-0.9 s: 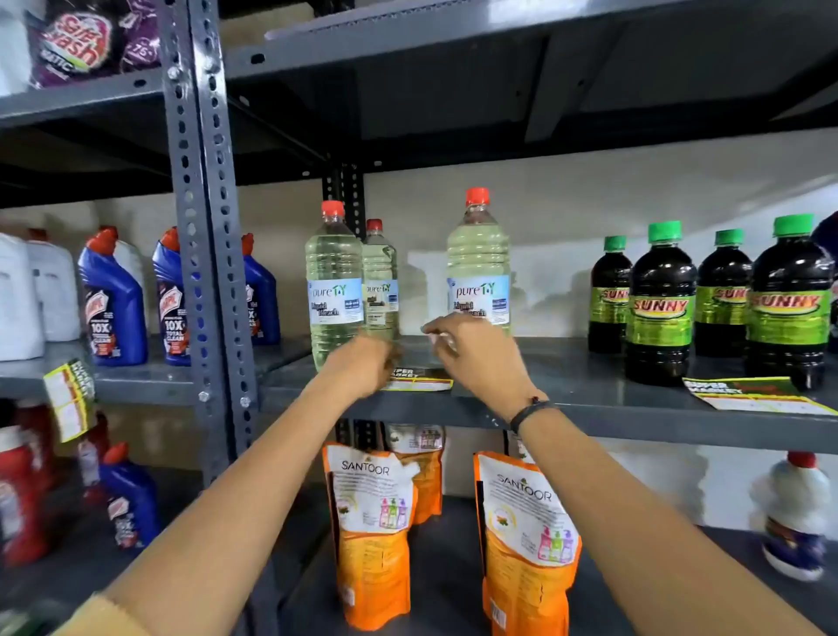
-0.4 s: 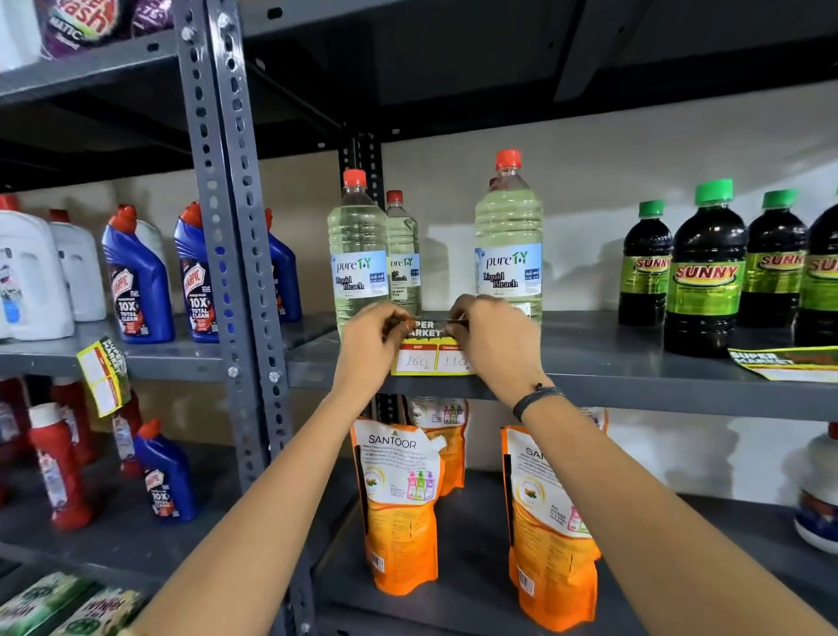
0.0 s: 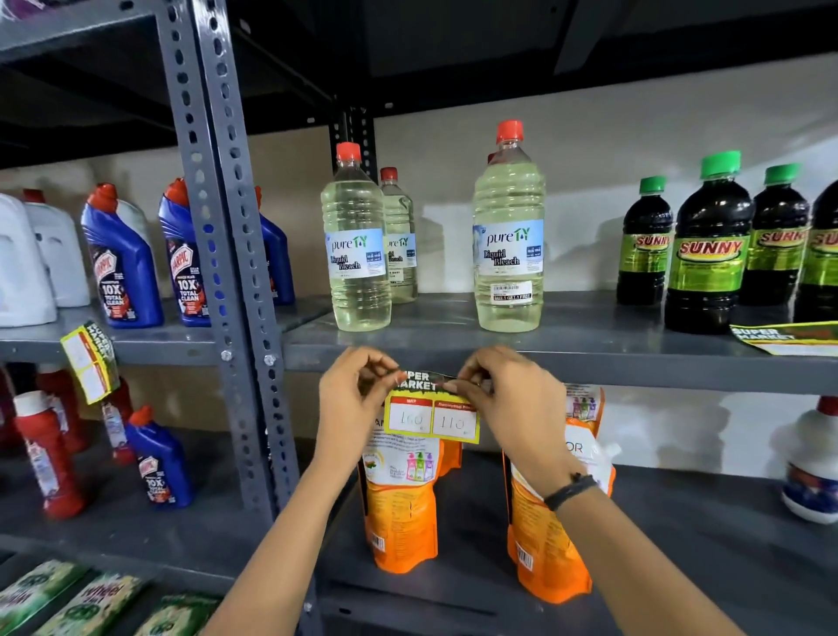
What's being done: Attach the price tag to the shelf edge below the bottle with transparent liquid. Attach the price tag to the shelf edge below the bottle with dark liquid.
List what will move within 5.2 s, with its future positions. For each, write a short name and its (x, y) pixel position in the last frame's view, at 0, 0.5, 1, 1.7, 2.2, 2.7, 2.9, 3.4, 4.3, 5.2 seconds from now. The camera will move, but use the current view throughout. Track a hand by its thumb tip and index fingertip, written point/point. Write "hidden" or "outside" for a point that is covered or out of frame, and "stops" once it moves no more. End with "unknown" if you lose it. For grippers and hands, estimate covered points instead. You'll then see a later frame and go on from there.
yellow price tag marked 160/110: (432, 407) (435, 404) (436, 383) (449, 384) (435, 383) stops
yellow price tag marked 150/75: (790, 340) (790, 340) (790, 340) (790, 340) (790, 340) (773, 338) (749, 336) (755, 338) (789, 432) (796, 399)
left hand: (399, 373)/(397, 365) (402, 375)/(398, 373) (403, 351)/(398, 350) (434, 344)/(430, 344) (560, 337)/(564, 313) (768, 305)/(744, 312) (766, 322)/(735, 316) (776, 308)/(772, 311) (787, 389)/(794, 392) (820, 355)/(808, 358)
right hand: (441, 377)/(463, 380) (444, 380)/(468, 383) (451, 351)/(471, 360) (454, 346)/(478, 342) (626, 343)/(638, 340) outside outside/(822, 313) outside outside outside

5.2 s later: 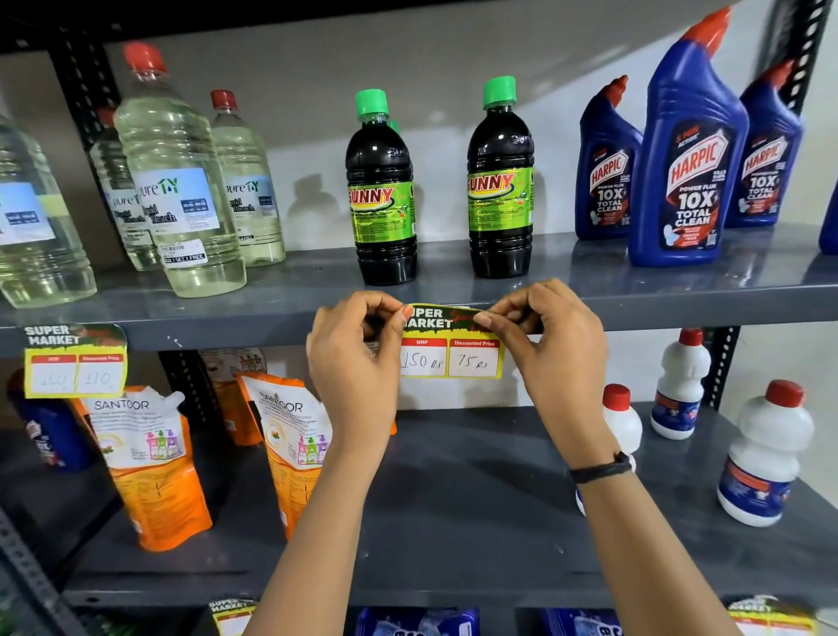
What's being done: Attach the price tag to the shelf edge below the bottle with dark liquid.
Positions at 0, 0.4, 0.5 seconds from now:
left hand: (406, 302)/(400, 305) (448, 300)/(447, 296) (446, 297)/(444, 301)
right hand: (478, 309)/(492, 314) (481, 303)/(491, 292) (479, 302)/(488, 292)

